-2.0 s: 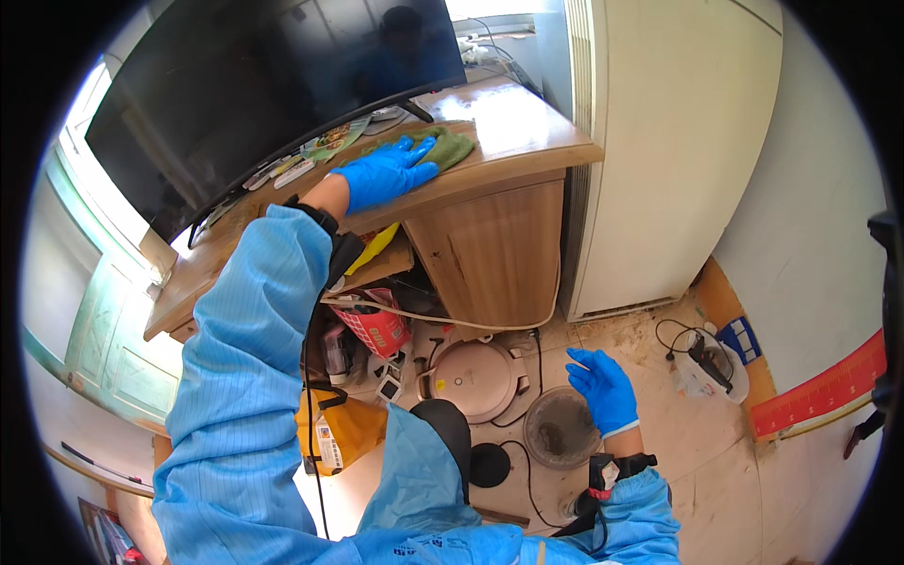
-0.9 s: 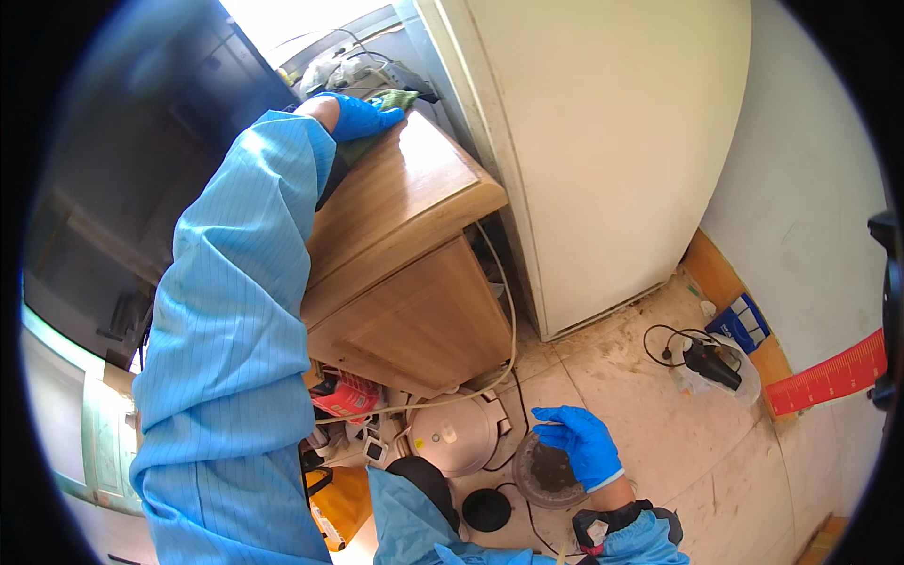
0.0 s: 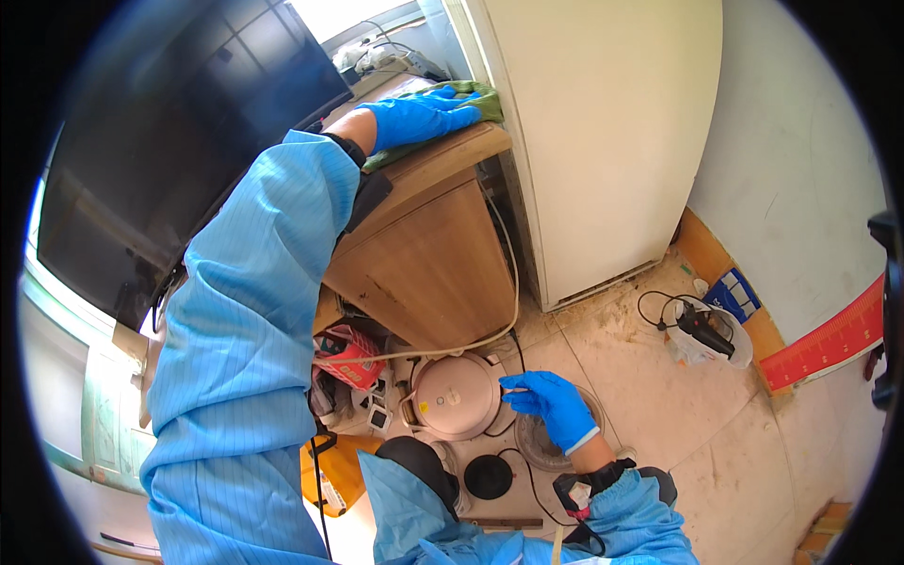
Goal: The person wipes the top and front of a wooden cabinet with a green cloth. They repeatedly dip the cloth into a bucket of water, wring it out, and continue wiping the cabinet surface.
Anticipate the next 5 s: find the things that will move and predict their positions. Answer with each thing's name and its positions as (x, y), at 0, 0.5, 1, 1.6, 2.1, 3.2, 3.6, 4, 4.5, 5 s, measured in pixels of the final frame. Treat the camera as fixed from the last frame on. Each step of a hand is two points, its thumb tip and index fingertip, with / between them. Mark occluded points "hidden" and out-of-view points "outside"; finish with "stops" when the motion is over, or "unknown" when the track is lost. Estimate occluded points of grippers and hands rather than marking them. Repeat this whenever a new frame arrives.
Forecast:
green cloth: (473, 103) (494, 130) (429, 147) (411, 163) (407, 172) (352, 207) (282, 261) (244, 283) (303, 223) (362, 180)
left hand: (478, 114)/(472, 99) (508, 150)/(506, 119) (517, 148)/(490, 97) (485, 156)/(473, 108) (488, 148)/(482, 106) (343, 229)/(371, 196) (291, 287)/(282, 247) (242, 294)/(234, 269) (303, 225)/(296, 207) (370, 164)/(362, 151)
right hand: (532, 376)/(512, 380) (529, 372)/(514, 374) (535, 372)/(524, 376) (526, 374)/(516, 377) (530, 381)/(517, 385) (533, 376)/(522, 380) (534, 374)/(524, 378) (539, 377)/(531, 381) (516, 383)/(504, 388) (517, 388)/(502, 391)

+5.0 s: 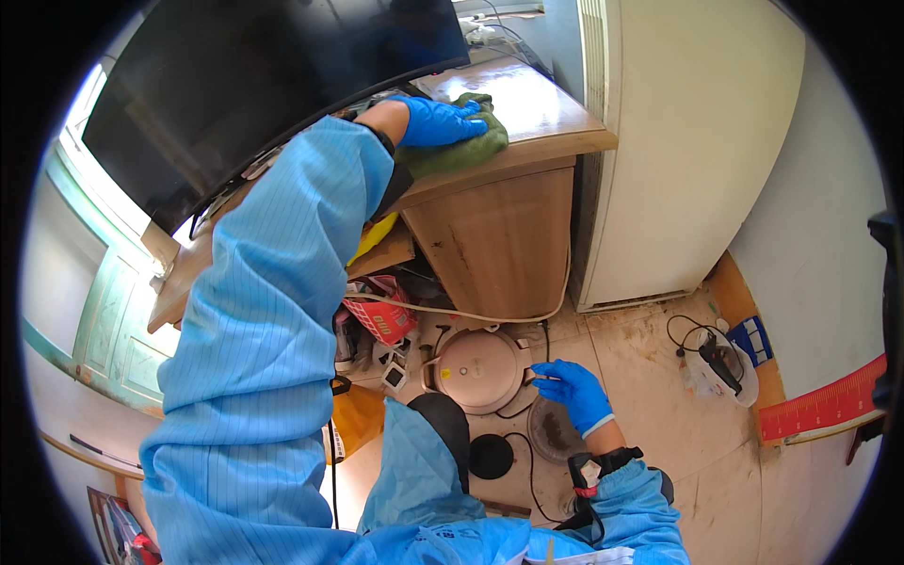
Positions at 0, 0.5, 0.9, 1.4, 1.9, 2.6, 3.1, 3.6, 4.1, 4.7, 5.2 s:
green cloth: (469, 138) (485, 107) (488, 134) (492, 156) (596, 150) (283, 114) (325, 191) (431, 144) (538, 134) (312, 203) (353, 185)
left hand: (486, 125)/(470, 114) (500, 106)/(493, 93) (495, 135)/(488, 110) (486, 174)/(520, 123) (640, 166)/(645, 161) (289, 133)/(274, 105) (338, 179)/(319, 160) (480, 160)/(446, 119) (548, 164)/(550, 121) (331, 224)/(305, 184) (397, 175)/(365, 156)
right hand: (559, 366)/(543, 366) (561, 359)/(542, 361) (557, 354)/(541, 353) (564, 361)/(548, 360) (577, 354)/(560, 354) (566, 354)/(553, 356) (574, 360)/(561, 360) (543, 353)/(527, 352) (560, 352)/(545, 356) (566, 358)/(552, 363) (578, 369)/(563, 372)

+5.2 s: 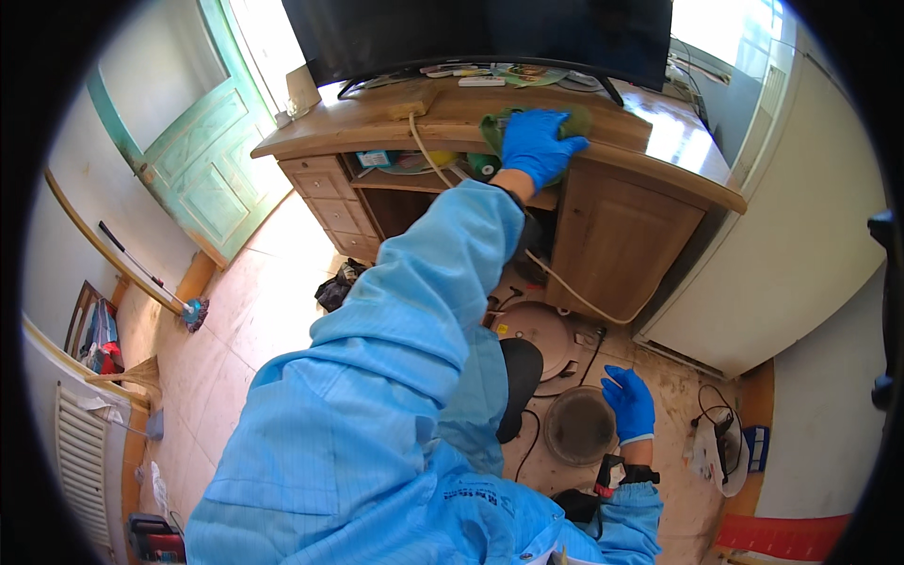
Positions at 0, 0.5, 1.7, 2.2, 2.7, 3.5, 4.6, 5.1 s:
green cloth: (544, 127) (636, 147) (660, 158) (669, 187) (623, 346) (627, 365) (640, 337) (409, 116)
beige power strip with cord: (412, 103) (412, 103) (412, 103) (412, 103) (412, 103) (493, 61) (696, 143) (696, 143)
left hand: (584, 141)/(562, 112) (637, 175)/(640, 138) (662, 179)/(657, 159) (659, 219)/(661, 197) (582, 250)/(591, 215) (499, 81)/(459, 56) (629, 364)/(652, 314) (421, 129)/(400, 103)
right hand: (631, 373)/(616, 370) (638, 362)/(625, 360) (639, 377)/(625, 373) (647, 353)/(625, 347) (659, 345)/(645, 325) (663, 361)/(650, 344) (671, 354)/(642, 323) (666, 352)/(635, 326)

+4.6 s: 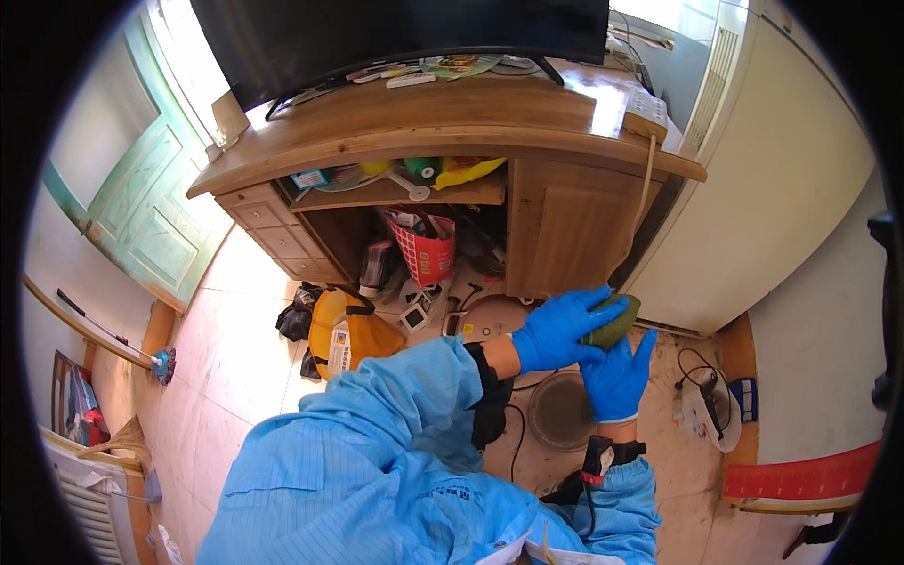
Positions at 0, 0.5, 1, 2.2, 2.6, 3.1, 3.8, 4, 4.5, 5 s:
green cloth: (612, 322) (336, 131) (330, 136) (467, 132) (549, 143) (508, 129) (329, 136) (288, 143) (277, 144) (332, 131)
left hand: (604, 351)/(621, 297) (350, 142)/(325, 118) (339, 140)/(326, 120) (515, 131)/(492, 101) (621, 144)/(603, 115) (542, 146)/(544, 117) (335, 147)/(323, 123) (292, 149)/(282, 133) (283, 140)/(273, 136) (347, 134)/(326, 118)
right hand: (646, 335)/(611, 307) (641, 334)/(604, 311) (690, 243)/(712, 214) (675, 173)/(679, 153) (676, 176)/(681, 151) (682, 182)/(686, 147) (680, 184)/(688, 153) (681, 187)/(692, 155) (687, 189)/(693, 153) (685, 180)/(690, 149)

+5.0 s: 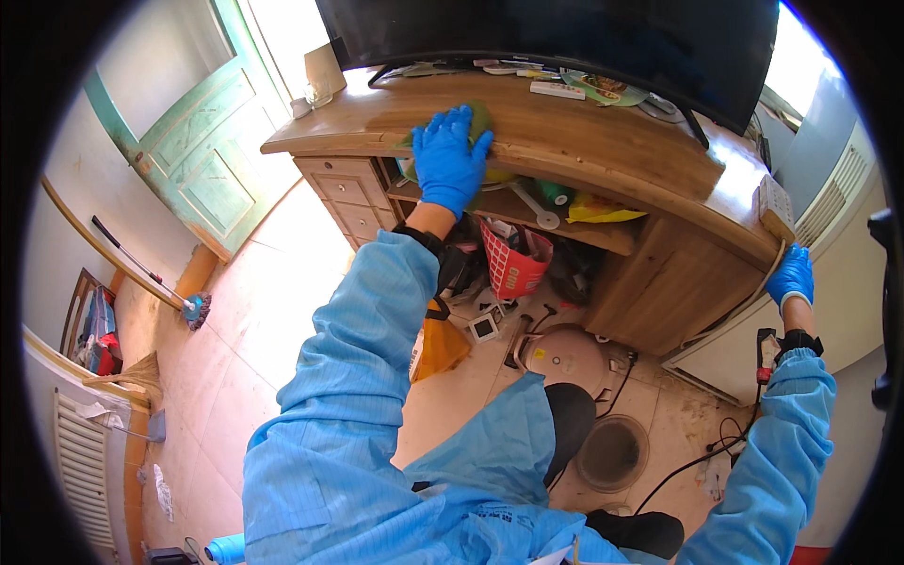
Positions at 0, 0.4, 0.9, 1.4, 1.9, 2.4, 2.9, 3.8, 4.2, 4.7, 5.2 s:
green cloth: (469, 124) (402, 128) (445, 128) (444, 130) (417, 126) (537, 141) (571, 154) (731, 215) (748, 227) (679, 194) (593, 168)
left hand: (488, 133)/(464, 107) (398, 144)/(393, 116) (434, 146)/(434, 120) (433, 143)/(435, 117) (409, 145)/(406, 119) (530, 166)/(526, 134) (568, 168)/(568, 137) (724, 239)/(732, 225) (728, 243)/(739, 233) (656, 209)/(675, 191) (560, 186)/(590, 160)

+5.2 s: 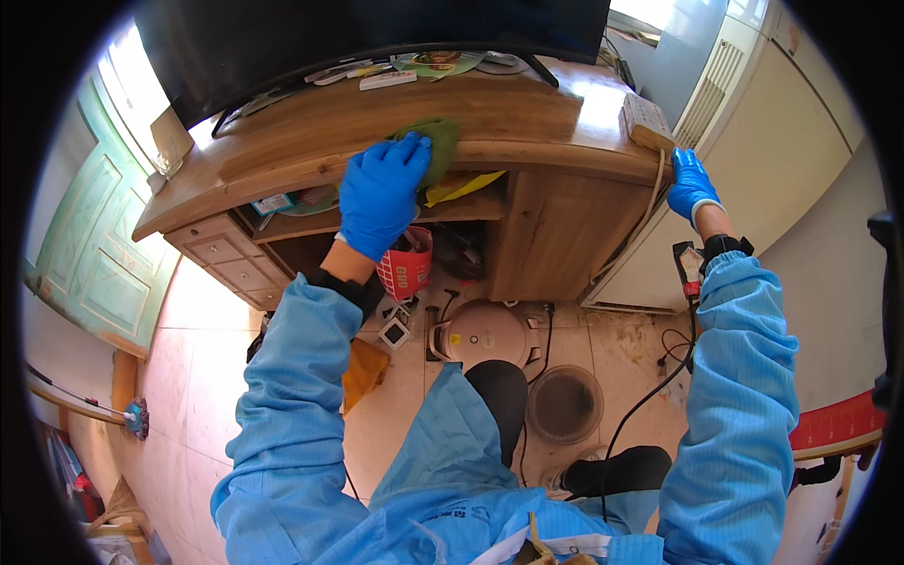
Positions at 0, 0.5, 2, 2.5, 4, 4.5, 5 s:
green cloth: (434, 145) (493, 144) (254, 158) (304, 143) (592, 130) (584, 115) (593, 106)
left hand: (405, 175)/(428, 139) (467, 167)/(492, 145) (252, 171)/(242, 145) (326, 127)/(310, 118) (606, 147)/(597, 117) (609, 125)/(582, 104) (616, 109)/(599, 95)
right hand: (681, 186)/(676, 149) (674, 186)/(674, 147) (666, 193)/(675, 147) (663, 192)/(675, 148) (651, 145)/(676, 138) (668, 146)/(676, 135) (667, 146)/(676, 131)

